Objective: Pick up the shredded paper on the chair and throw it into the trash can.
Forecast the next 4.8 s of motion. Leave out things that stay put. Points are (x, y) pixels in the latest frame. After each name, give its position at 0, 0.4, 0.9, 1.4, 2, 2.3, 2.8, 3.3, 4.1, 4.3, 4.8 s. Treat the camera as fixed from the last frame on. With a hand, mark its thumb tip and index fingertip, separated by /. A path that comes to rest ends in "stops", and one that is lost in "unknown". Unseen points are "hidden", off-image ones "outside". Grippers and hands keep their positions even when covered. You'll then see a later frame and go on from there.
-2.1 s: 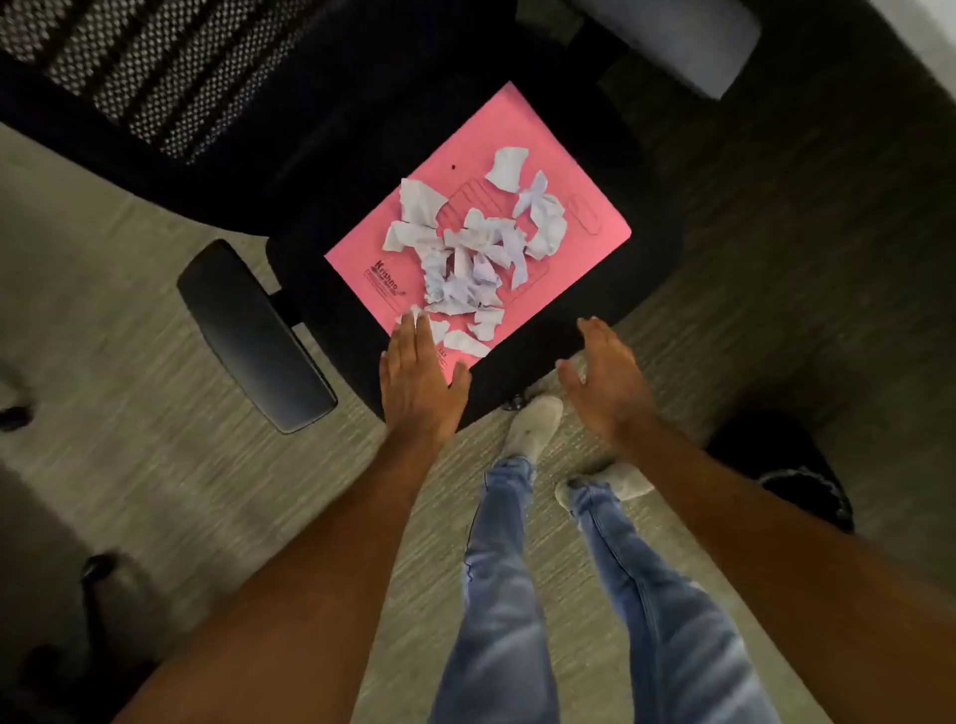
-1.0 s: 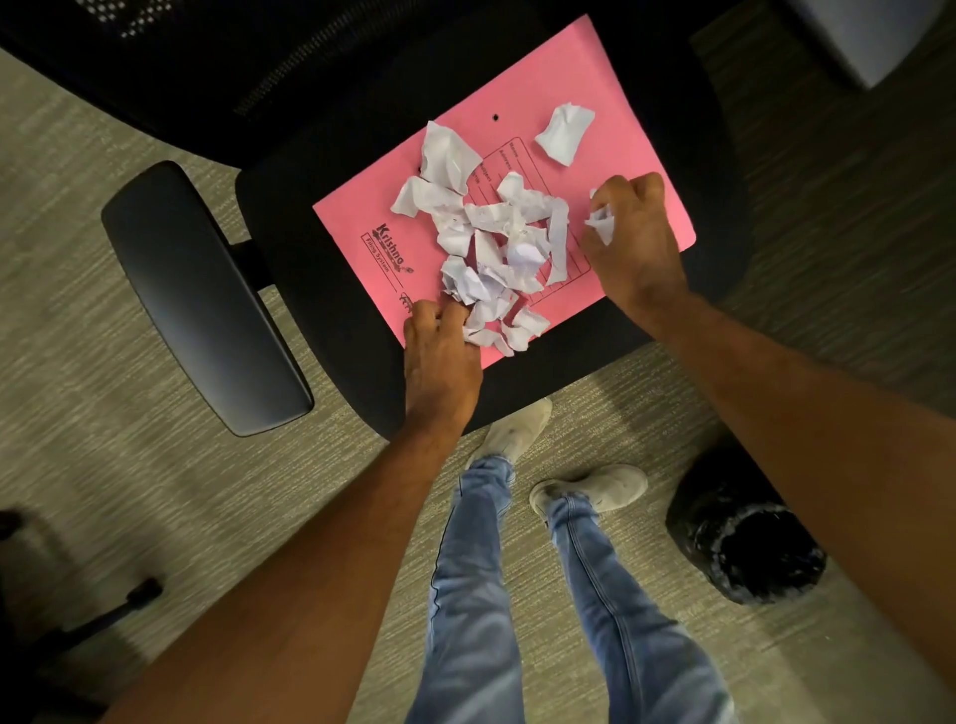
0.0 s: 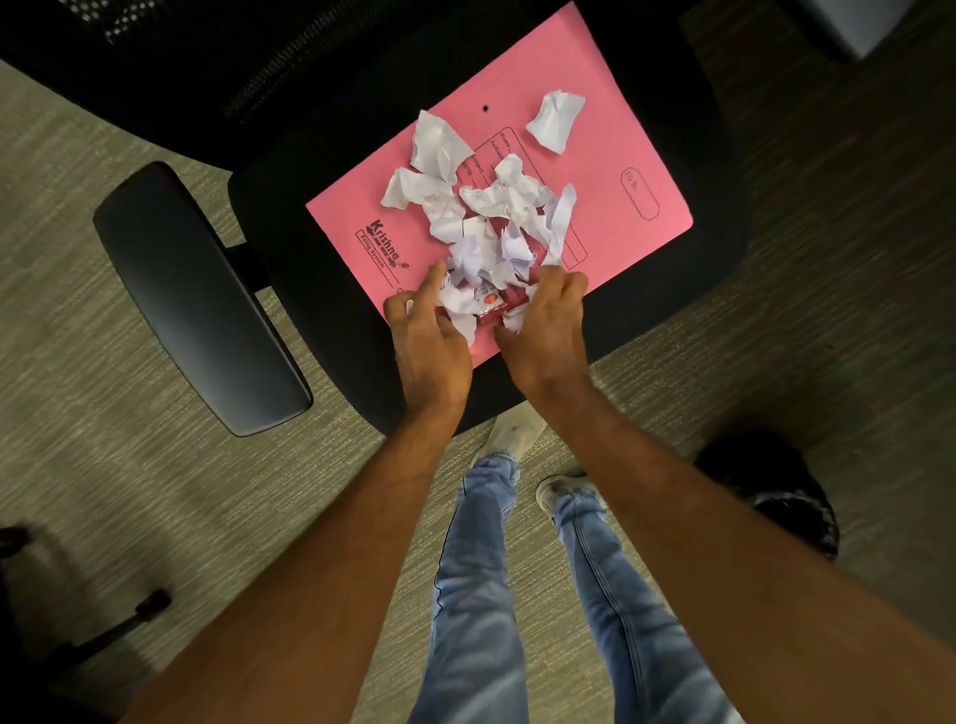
bunch of torn white paper scraps: (456, 291) (449, 288) (452, 299) (450, 294) (435, 281) (434, 277) (445, 273) (452, 268) (442, 264) (441, 268) (426, 265)
bunch of torn white paper scraps: (532, 299) (572, 289) (580, 235) (595, 242) (572, 299) (544, 302) (597, 275) (585, 208) (535, 343) (508, 350) (522, 344)
left hand: (430, 315)/(436, 266) (426, 288)/(449, 283) (509, 322)/(448, 292) (469, 320)/(459, 315) (425, 297)/(419, 307) (412, 291)/(417, 273) (479, 290)/(440, 254) (447, 276)/(434, 256) (441, 261)/(441, 264) (434, 256)/(442, 260) (425, 240)/(423, 261)
right hand: (498, 327)/(532, 276) (561, 291)/(562, 281) (537, 234)/(581, 214) (570, 239)/(585, 228) (554, 292)/(546, 288) (518, 309)/(535, 273) (569, 264)/(580, 258) (560, 204)/(572, 188) (502, 330)/(516, 305) (497, 357)/(503, 322) (525, 322)/(521, 315)

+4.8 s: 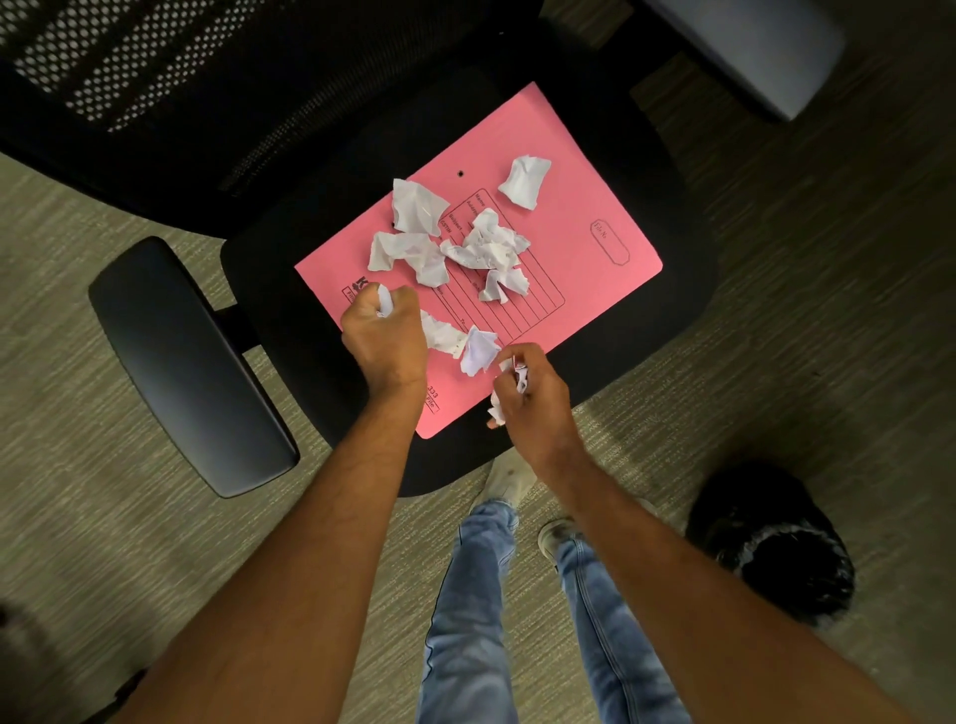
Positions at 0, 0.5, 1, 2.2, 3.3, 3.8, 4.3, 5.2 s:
bunch of torn white paper scraps: (411, 316) (570, 357) (749, 484) (750, 533) stops
bunch of torn white paper scraps: (509, 388) (636, 407) (794, 563) (758, 549) stops
bunch of torn white paper scraps: (411, 234) (411, 234) (411, 234) (411, 234) (411, 234) (411, 234) (411, 234) (400, 199)
bunch of torn white paper scraps: (490, 246) (490, 246) (490, 246) (490, 246) (490, 246) (490, 246) (490, 246) (511, 213)
left hand: (407, 295)/(405, 315) (629, 317)/(617, 347) (903, 515)/(889, 533) (820, 564)/(806, 546) (787, 460)/(797, 458) (529, 359)/(532, 327) (452, 345)/(461, 317) (466, 259)/(436, 221)
right hand: (508, 367)/(504, 361) (687, 397)/(684, 396) (924, 610)/(924, 610) (822, 613)/(828, 605) (881, 536)/(882, 508) (642, 357)/(644, 324) (483, 299)/(491, 229) (522, 234)/(526, 215)

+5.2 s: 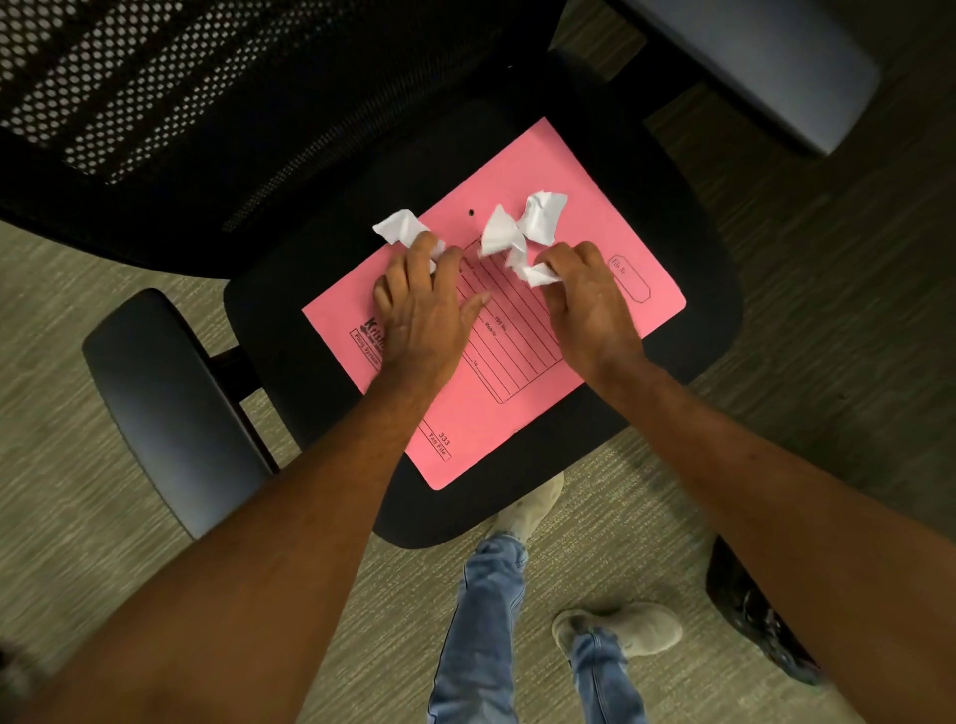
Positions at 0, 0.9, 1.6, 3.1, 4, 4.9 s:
bunch of torn white paper scraps: (411, 237) (409, 258) (501, 320) (842, 598) (795, 582) (795, 582)
bunch of torn white paper scraps: (527, 251) (507, 268) (601, 315) (844, 653) (803, 586) (803, 586)
left hand: (481, 298)/(449, 258) (434, 258)/(398, 247) (537, 338)/(528, 321) (907, 644)/(904, 638) (895, 646)/(880, 626) (889, 578)/(889, 569)
right hand: (540, 274)/(544, 253) (487, 277)/(524, 224) (612, 330)/(619, 323) (908, 691)/(904, 685) (868, 682)/(890, 662) outside

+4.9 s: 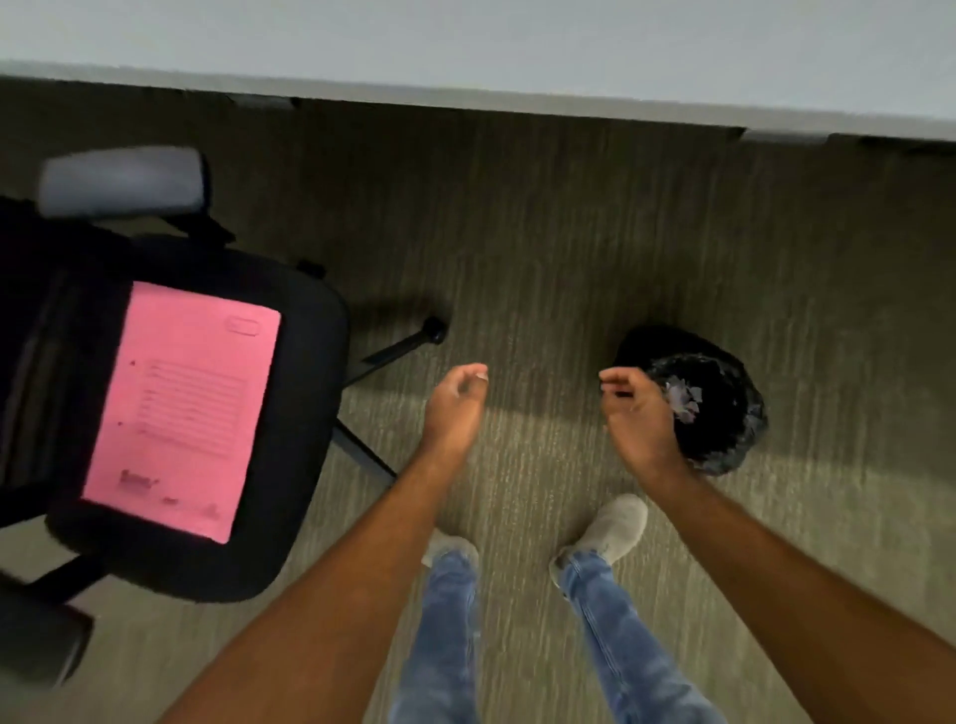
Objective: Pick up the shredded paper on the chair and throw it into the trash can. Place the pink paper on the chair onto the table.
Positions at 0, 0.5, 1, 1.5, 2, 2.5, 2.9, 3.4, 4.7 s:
pink paper folder: (184, 409) (184, 409) (190, 403) (200, 402) (170, 371) (184, 65) outside outside outside
left hand: (483, 378)/(494, 370) (159, 427)/(176, 414) (113, 442)/(90, 435) (118, 458)/(114, 438) (65, 456)/(73, 447) (32, 174)/(34, 145) outside outside outside
right hand: (607, 400)/(596, 380) (320, 380)/(307, 365) (239, 424)/(258, 404) (244, 423)/(234, 406) (234, 380)/(219, 372) outside outside outside outside

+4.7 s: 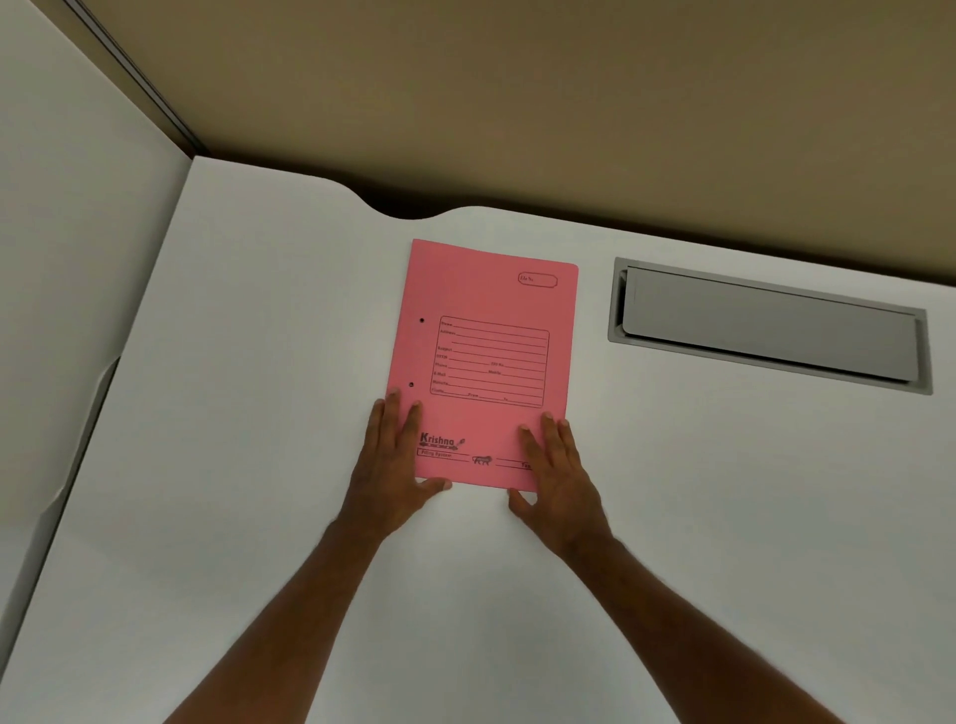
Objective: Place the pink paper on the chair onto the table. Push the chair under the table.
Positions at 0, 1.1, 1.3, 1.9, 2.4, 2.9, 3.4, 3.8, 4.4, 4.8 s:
pink paper folder: (482, 364) (490, 297) (488, 298) (485, 310) stops
left hand: (448, 491)/(413, 406) (451, 412)/(423, 335) (456, 434)/(427, 370) (501, 667)/(467, 579) outside outside outside outside outside unknown
right hand: (507, 493)/(531, 422) (518, 419)/(537, 356) (531, 432)/(554, 373) (597, 657)/(630, 581) outside outside outside outside outside outside

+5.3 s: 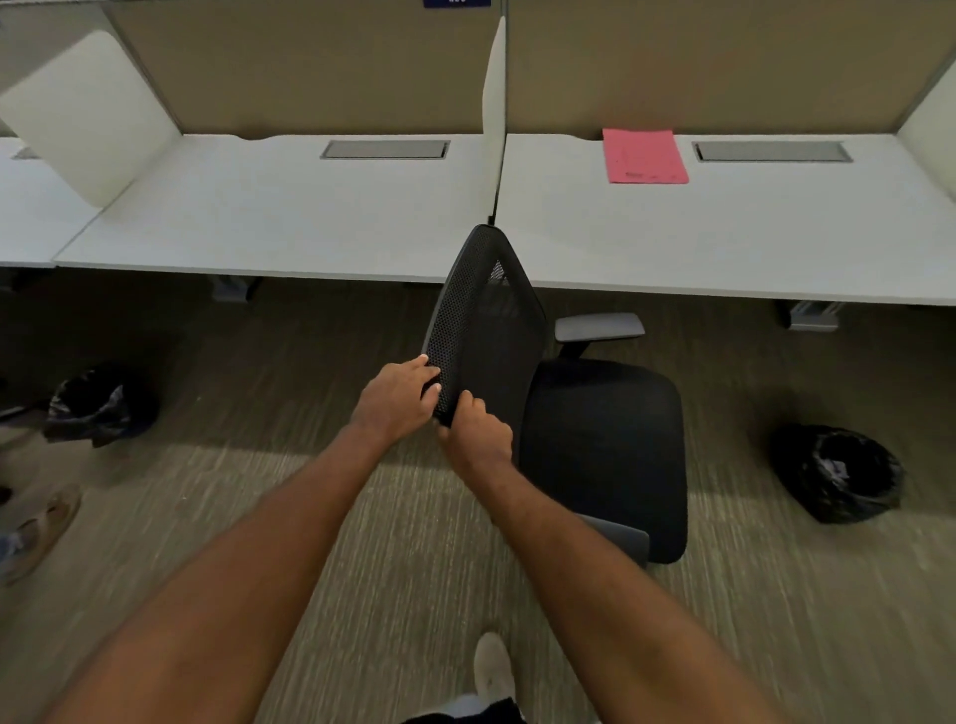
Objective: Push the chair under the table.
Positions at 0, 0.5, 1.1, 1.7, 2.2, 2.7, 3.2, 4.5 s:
black mesh office chair: (545, 403) (547, 427) (577, 476) (605, 477) (633, 446) (653, 407) (666, 358) (679, 336)
left hand: (436, 387)/(432, 373) (461, 406)/(466, 380) (510, 447)/(502, 448) (611, 551)/(591, 488) (675, 499)/(631, 455) (725, 414)/(674, 385) (729, 304)/(683, 295) (746, 241)/(698, 244)
right hand: (438, 422)/(465, 402) (477, 492)/(495, 473) (713, 574)/(677, 567) (710, 588)/(737, 543) (773, 523)/(791, 497) (808, 428)/(823, 410) (794, 315)/(807, 310) (802, 249)/(810, 247)

